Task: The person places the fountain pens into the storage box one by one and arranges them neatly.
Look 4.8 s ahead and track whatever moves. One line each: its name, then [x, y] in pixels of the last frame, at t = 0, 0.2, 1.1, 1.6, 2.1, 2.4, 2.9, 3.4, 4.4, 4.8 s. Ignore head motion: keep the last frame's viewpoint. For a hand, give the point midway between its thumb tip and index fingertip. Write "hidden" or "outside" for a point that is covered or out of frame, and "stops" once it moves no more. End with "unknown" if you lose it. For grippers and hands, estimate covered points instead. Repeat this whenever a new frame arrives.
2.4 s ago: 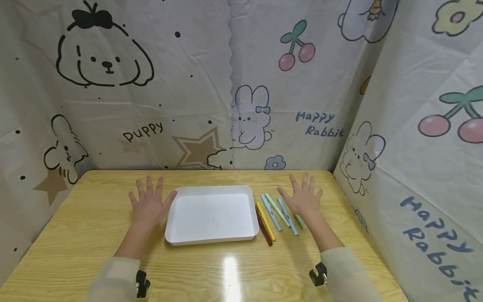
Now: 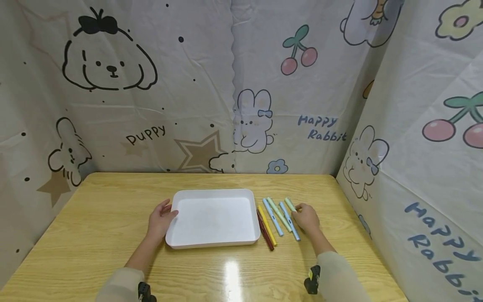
light green fountain pen: [295, 213] [296, 213] [296, 207] [289, 206] [284, 205] [278, 205] [270, 206] [261, 208] [240, 217] [230, 223]
right hand: [293, 209] [294, 208] [291, 203] [283, 203] [278, 202] [273, 203] [263, 204] [255, 205] [234, 214] [224, 220]

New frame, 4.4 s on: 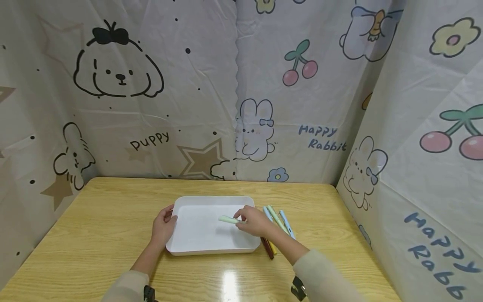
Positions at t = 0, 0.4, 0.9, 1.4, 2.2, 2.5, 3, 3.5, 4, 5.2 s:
light green fountain pen: [241, 222] [231, 229] [221, 236] [216, 239] [210, 240] stops
right hand: [235, 220] [225, 227] [216, 234] [212, 235] [205, 238] [203, 241] [203, 240] [204, 240] [204, 238] [220, 223]

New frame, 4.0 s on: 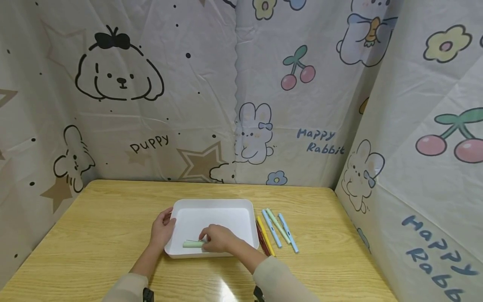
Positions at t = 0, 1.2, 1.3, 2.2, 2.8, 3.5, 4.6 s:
right hand: [203, 240] [219, 225] [221, 224] [241, 214] [258, 212] [278, 212] [284, 224]

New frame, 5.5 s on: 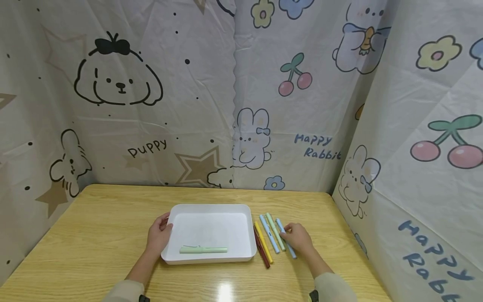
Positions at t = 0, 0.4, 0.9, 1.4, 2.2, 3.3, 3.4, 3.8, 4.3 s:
light blue fountain pen: [286, 238] [288, 236] [292, 233] [288, 226] [272, 221] [252, 220] [250, 220] [241, 220] [233, 223]
right hand: [282, 230] [282, 229] [286, 227] [280, 222] [265, 218] [245, 219] [242, 219] [235, 219] [226, 222]

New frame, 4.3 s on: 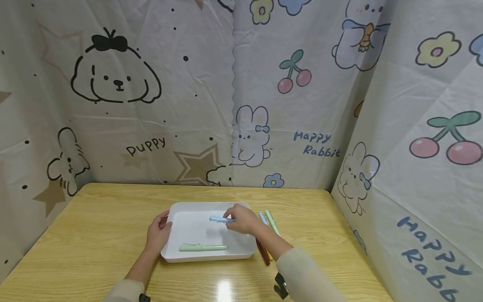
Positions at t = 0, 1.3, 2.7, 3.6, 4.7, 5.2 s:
light blue fountain pen: [232, 221] [222, 226] [213, 232] [210, 237] [208, 240] [207, 240]
right hand: [226, 220] [216, 225] [208, 231] [206, 235] [203, 239] [202, 239]

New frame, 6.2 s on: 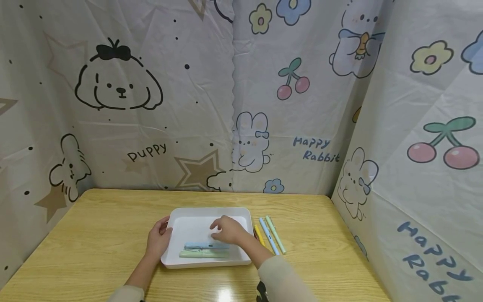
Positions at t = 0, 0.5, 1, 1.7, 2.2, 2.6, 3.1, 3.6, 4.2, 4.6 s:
right hand: [212, 231] [221, 223] [232, 218] [246, 215] [256, 214] [264, 214] [271, 218] [273, 222] [273, 224] [272, 226]

